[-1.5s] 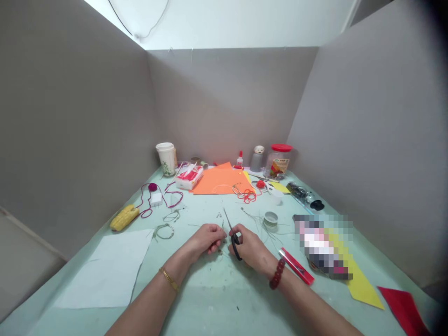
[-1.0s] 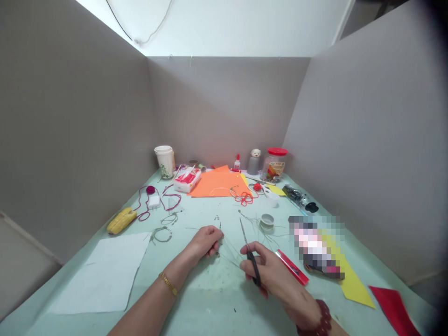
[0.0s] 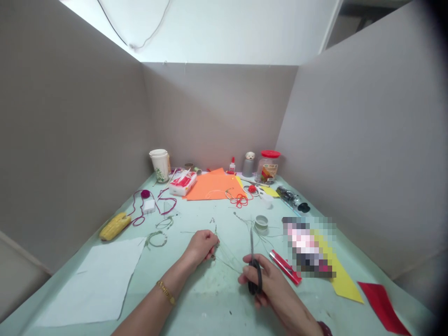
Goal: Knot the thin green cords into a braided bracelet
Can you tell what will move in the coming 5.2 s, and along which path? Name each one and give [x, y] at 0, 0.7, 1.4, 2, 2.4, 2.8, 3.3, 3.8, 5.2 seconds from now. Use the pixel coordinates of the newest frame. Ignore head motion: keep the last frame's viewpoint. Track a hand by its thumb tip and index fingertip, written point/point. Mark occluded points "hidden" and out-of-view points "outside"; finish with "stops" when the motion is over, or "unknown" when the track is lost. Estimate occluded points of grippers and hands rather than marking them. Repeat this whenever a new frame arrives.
black-handled scissors: [253, 265] [258, 246] [231, 249] [231, 248] stops
right hand: [243, 263]/[245, 260] [247, 244]/[248, 247] [227, 249]/[226, 259] [225, 248]/[230, 258] [224, 248]/[231, 258] [225, 250]/[232, 259] [224, 248]/[232, 257] [223, 251]/[231, 258] [220, 246]/[226, 255]

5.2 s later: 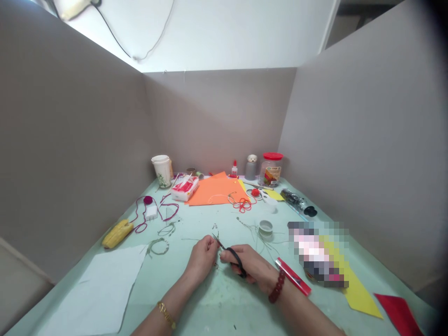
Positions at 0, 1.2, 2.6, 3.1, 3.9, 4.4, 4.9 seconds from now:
black-handled scissors: [230, 255] [323, 316] [268, 260] [305, 287] [293, 299] [285, 307] [285, 307]
thin green cord bracelet: [218, 245] [225, 255] hidden hidden [234, 267] [223, 247] [221, 246]
left hand: [217, 242]/[216, 251] [210, 248]/[211, 255] unknown
right hand: [222, 253]/[229, 263] outside/[318, 311] [268, 256]/[267, 268] [304, 301]/[296, 285] [240, 267]/[241, 283] [236, 231]/[235, 239] [226, 242]/[228, 245]

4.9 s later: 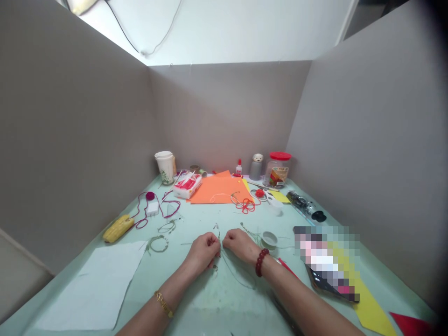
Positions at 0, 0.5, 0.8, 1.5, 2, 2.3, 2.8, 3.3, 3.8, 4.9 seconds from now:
left hand: [218, 246]/[219, 248] [219, 249]/[220, 251] [210, 242]/[211, 247] [207, 237]/[208, 242] [206, 235]/[212, 231] [211, 240]/[215, 244] [206, 232]/[210, 237] [213, 237]/[216, 241] [214, 236]/[217, 240] [213, 233]/[215, 239]

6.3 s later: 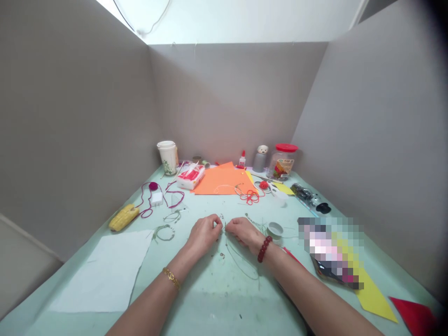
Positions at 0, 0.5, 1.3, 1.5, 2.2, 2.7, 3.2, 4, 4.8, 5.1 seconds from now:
left hand: [218, 226]/[221, 229] [222, 225]/[220, 230] [225, 219]/[224, 224] [226, 221]/[227, 225] [222, 221]/[225, 228] [226, 223]/[229, 230] [226, 227]/[227, 236] [229, 226]/[226, 231] [229, 230]/[223, 225] [227, 232]/[225, 226]
right hand: [228, 230]/[234, 232] [228, 227]/[231, 231] [233, 227]/[235, 231] [234, 225]/[233, 230] [233, 232]/[238, 233] [227, 218]/[231, 228] [229, 227]/[236, 227] [231, 228]/[234, 228] [232, 228]/[233, 228] [234, 229]/[234, 229]

